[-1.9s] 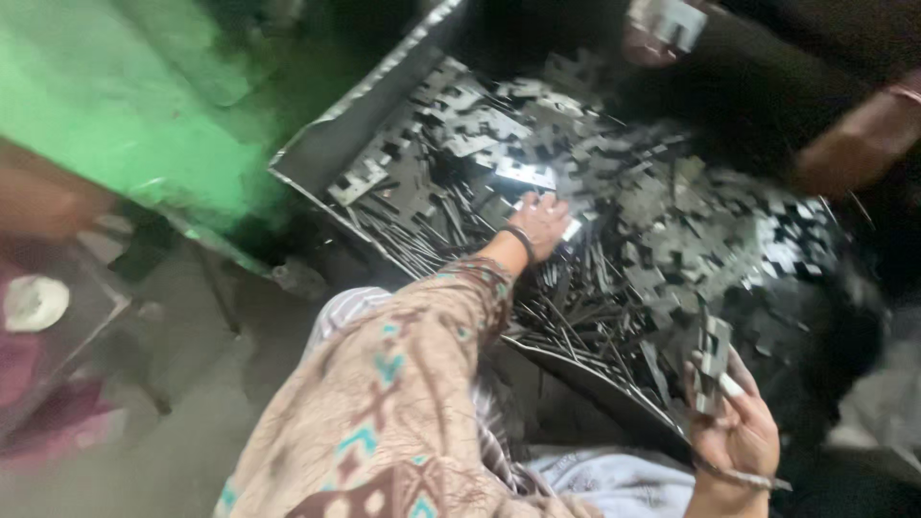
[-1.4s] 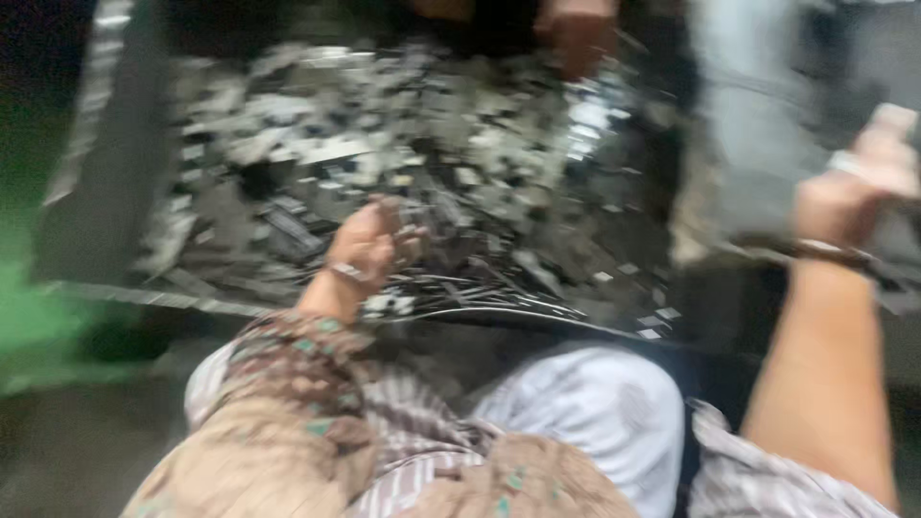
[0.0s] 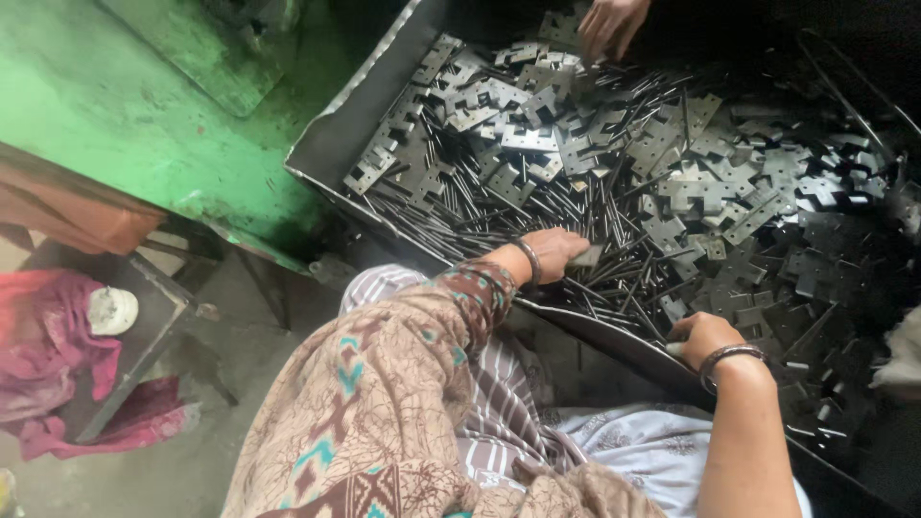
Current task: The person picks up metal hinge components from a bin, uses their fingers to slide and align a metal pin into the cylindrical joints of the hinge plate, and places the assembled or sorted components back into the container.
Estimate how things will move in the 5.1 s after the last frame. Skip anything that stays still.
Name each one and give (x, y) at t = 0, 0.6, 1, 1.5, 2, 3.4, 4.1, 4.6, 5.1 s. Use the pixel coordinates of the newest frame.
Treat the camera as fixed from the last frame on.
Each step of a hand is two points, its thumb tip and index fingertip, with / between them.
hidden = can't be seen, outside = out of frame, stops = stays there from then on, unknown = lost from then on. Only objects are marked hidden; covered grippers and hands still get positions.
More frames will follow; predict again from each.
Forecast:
notched steel hinge plate: (583, 256) (547, 239) (576, 277) (622, 283) (830, 272) hidden hidden hidden hidden
notched steel hinge plate: (676, 345) (698, 321) (679, 309) (634, 292) (865, 273) hidden hidden hidden hidden
notched steel hinge plate: hidden hidden hidden hidden hidden (614, 213) (511, 211) (617, 304) (680, 286)
notched steel hinge plate: hidden hidden hidden hidden hidden (677, 262) (693, 296) (633, 294) (698, 280)
left hand: (559, 264)/(575, 261) (562, 224)/(568, 222) (556, 285)/(580, 265) (595, 248)/(645, 263) (536, 213)/(508, 202) (614, 234)/(597, 219) (522, 180)/(532, 185) (611, 264)/(648, 283) (603, 222)/(586, 215)
right hand: (677, 351)/(673, 336) (713, 328)/(717, 307) (702, 330)/(699, 305) (646, 320)/(655, 289) (839, 308)/(874, 279) (667, 274)/(681, 256) (698, 317)/(700, 302) (639, 312)/(632, 276) (708, 316)/(716, 273)

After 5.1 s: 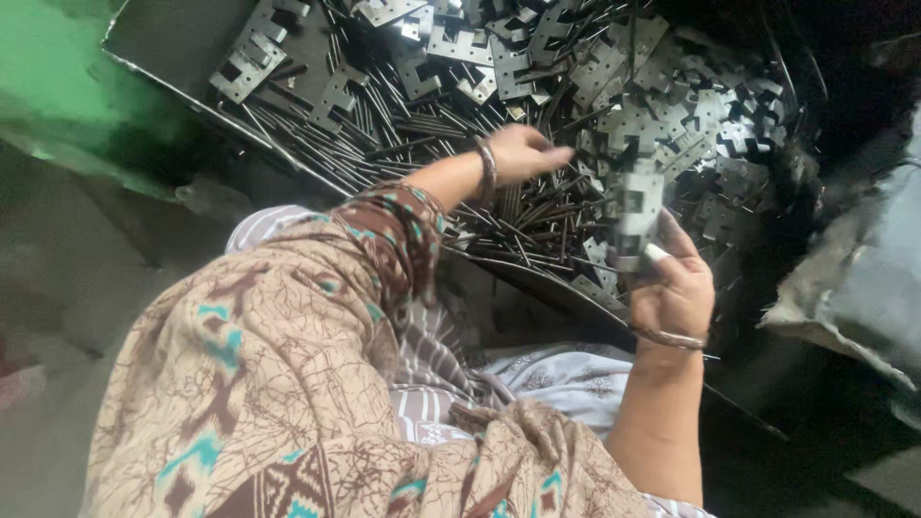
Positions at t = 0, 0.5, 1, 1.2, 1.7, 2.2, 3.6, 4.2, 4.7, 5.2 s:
notched steel hinge plate: hidden (388, 18) (482, 106) (446, 73) (489, 208) (505, 169) (903, 261) hidden hidden hidden
notched steel hinge plate: hidden hidden hidden (642, 122) (657, 211) (639, 271) outside hidden hidden hidden
notched steel hinge plate: (449, 219) (449, 219) (449, 219) (449, 219) (449, 219) (449, 219) (449, 219) (449, 219) (436, 214) (461, 198)
left hand: (558, 144)/(538, 136) (414, 73)/(407, 65) (497, 96)/(485, 97) (486, 104)/(476, 99) (472, 200)/(470, 201) (515, 189)/(516, 174) (508, 207)/(502, 170) (422, 195)/(411, 171) (408, 202)/(400, 178) (433, 193)/(421, 173)
right hand: (654, 247)/(666, 203) outside (619, 166)/(648, 105) (608, 174)/(633, 130) (643, 219)/(653, 181) (630, 274)/(638, 260) outside (578, 247)/(583, 230) (566, 242)/(576, 232) (561, 248)/(573, 232)

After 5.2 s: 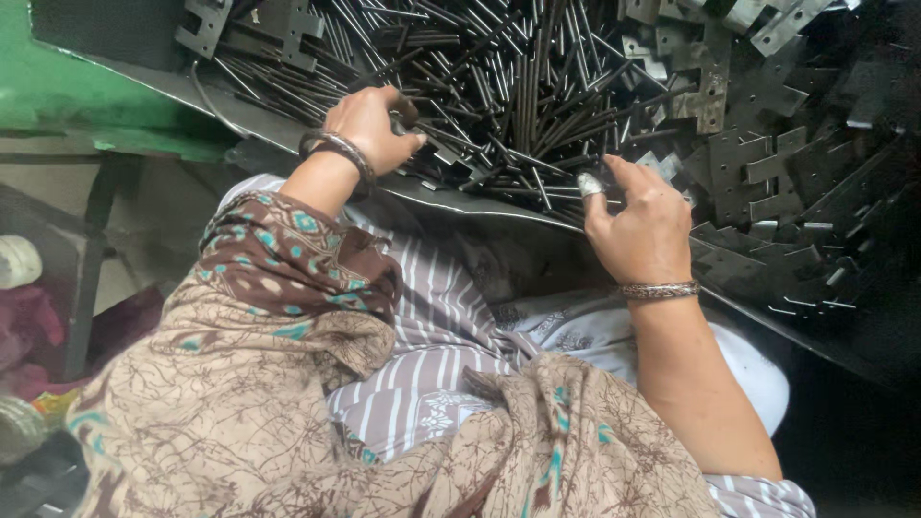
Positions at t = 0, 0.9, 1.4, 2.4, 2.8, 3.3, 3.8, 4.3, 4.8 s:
notched steel hinge plate: (443, 151) (470, 67) (470, 67) (470, 67) (470, 67) (470, 67) (470, 67) (470, 67) (465, 26)
notched steel hinge plate: hidden hidden hidden (529, 114) outside (532, 129) (399, 67) (542, 139) outside
notched steel hinge plate: hidden hidden hidden hidden (708, 134) (711, 104) (668, 137) (584, 140) outside
left hand: (424, 142)/(407, 118) (412, 148)/(401, 101) (401, 156)/(404, 149) (477, 127)/(518, 103) (448, 23)/outside (532, 120)/(528, 113) (448, 8)/(465, 23) (609, 85)/(616, 101) (462, 96)/(465, 99)
right hand: (593, 185)/(608, 158) (601, 194)/(614, 164) (597, 192)/(611, 161) (759, 155)/(766, 111) (712, 151)/(721, 96) (743, 116)/(761, 94) (703, 139)/(723, 97) (643, 150)/(656, 92) outside

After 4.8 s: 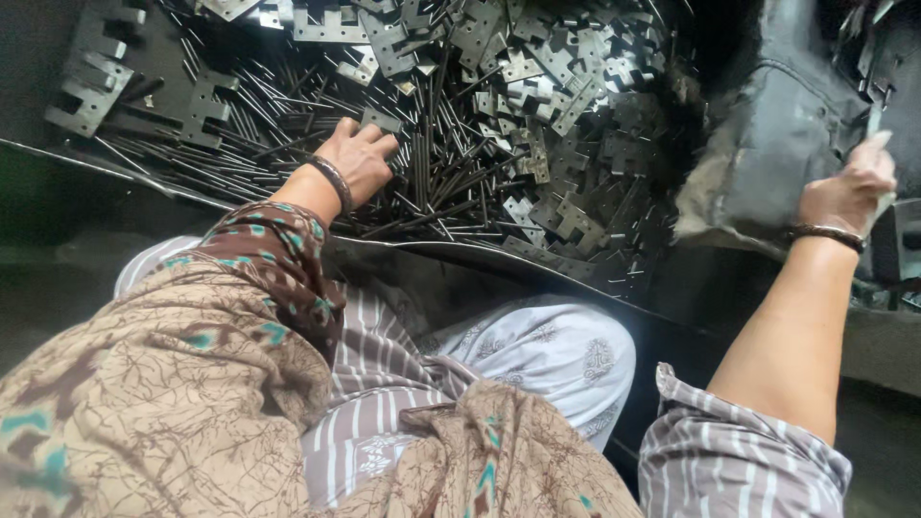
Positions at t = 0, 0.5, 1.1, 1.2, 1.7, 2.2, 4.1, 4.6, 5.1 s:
bent two-pronged metal rake: hidden hidden hidden hidden hidden hidden hidden (65, 142) (445, 17)
notched steel hinge plate: (377, 125) (452, 134) (468, 149) (457, 157) (441, 160) (313, 109) (781, 175) hidden hidden
notched steel hinge plate: (872, 115) (835, 154) (835, 154) (835, 154) (835, 154) (835, 154) (835, 154) (835, 154) hidden
notched steel hinge plate: (879, 118) (853, 158) (853, 158) (853, 158) (853, 158) (853, 158) (853, 158) (853, 158) hidden
notched steel hinge plate: hidden (536, 163) (596, 135) (633, 122) (528, 131) hidden hidden hidden hidden
left hand: (370, 180)/(372, 183) (438, 136)/(447, 130) (463, 143)/(458, 134) (463, 158)/(454, 145) (449, 156)/(441, 168) (356, 129)/(351, 70) unknown
right hand: (846, 178)/(873, 144) (543, 184)/(532, 151) (597, 139)/(599, 126) (618, 139)/(627, 116) (549, 144)/(527, 118) (535, 181)/(524, 165) (778, 185)/(795, 147) (518, 250)/(498, 213) (453, 180)/(442, 125)

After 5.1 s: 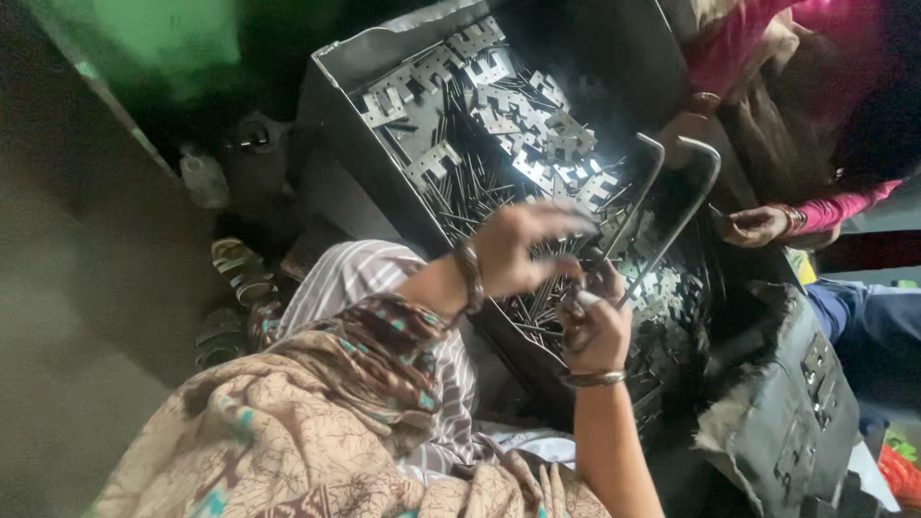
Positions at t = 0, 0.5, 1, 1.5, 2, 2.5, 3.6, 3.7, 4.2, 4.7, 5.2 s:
bent two-pronged metal rake: (655, 209) (554, 80) (551, 21) (527, 104) (643, 284) (531, 175) (580, 223) (504, 172) (558, 235) (649, 282) (639, 307)
left hand: (567, 255)/(586, 231) (460, 159)/(483, 143) (462, 170)/(487, 145) (474, 157)/(483, 141) (485, 177)/(491, 162) (476, 169)/(489, 139) (496, 196)/(505, 174) (499, 189)/(503, 166) (485, 179)/(489, 166) (483, 187)/(487, 176) (487, 191)/(491, 182)
right hand: (593, 292)/(597, 256) (551, 132)/(563, 128) (519, 54)/(559, 59) (543, 168)/(567, 111) (652, 348)/(676, 299) (519, 208)/(544, 150) (584, 236)/(606, 183) (528, 241)/(535, 187) (609, 283)/(603, 222) (631, 330)/(668, 299) (618, 344)/(659, 319)

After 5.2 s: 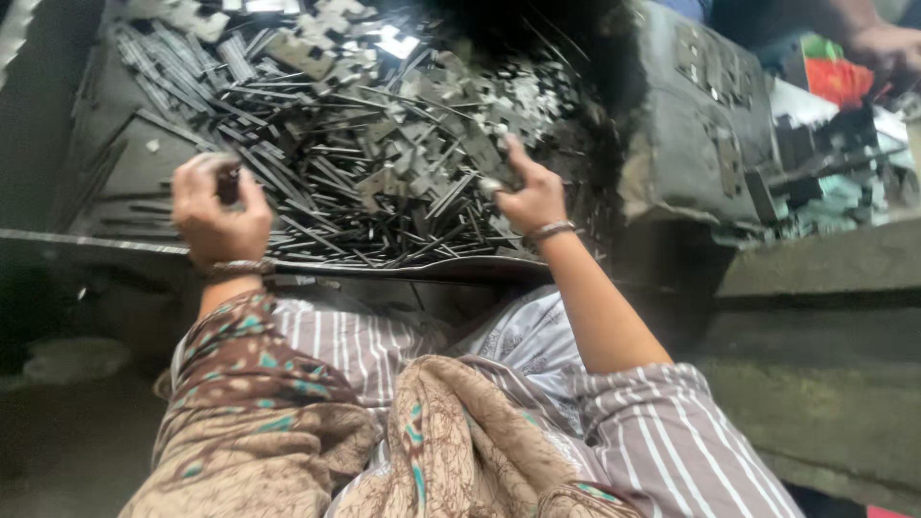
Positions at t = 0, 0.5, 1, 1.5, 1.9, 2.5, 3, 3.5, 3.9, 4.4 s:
bent two-pronged metal rake: (482, 144) (586, 144) (589, 163) (577, 200) (540, 186) (487, 221) (279, 129) (40, 235) hidden hidden
notched steel hinge plate: hidden hidden hidden hidden hidden hidden hidden hidden (280, 190) (307, 188)
left hand: (243, 175)/(233, 166) (271, 183)/(264, 178) (277, 186)/(269, 184) (278, 200)/(270, 192) (252, 203)/(248, 197) (238, 194)/(245, 170) (300, 205)/(300, 180) (243, 199)/(235, 176) (303, 222)/(287, 206) (305, 206)/(264, 189)
right hand: (491, 190)/(505, 139) (567, 168)/(586, 180) (579, 199)/(587, 200) (574, 246)/(588, 231) (546, 248)/(569, 211) (489, 261)/(514, 237) (345, 220)/(350, 157) (136, 257)/(109, 170) (330, 190)/(315, 144) (478, 230)/(489, 204)

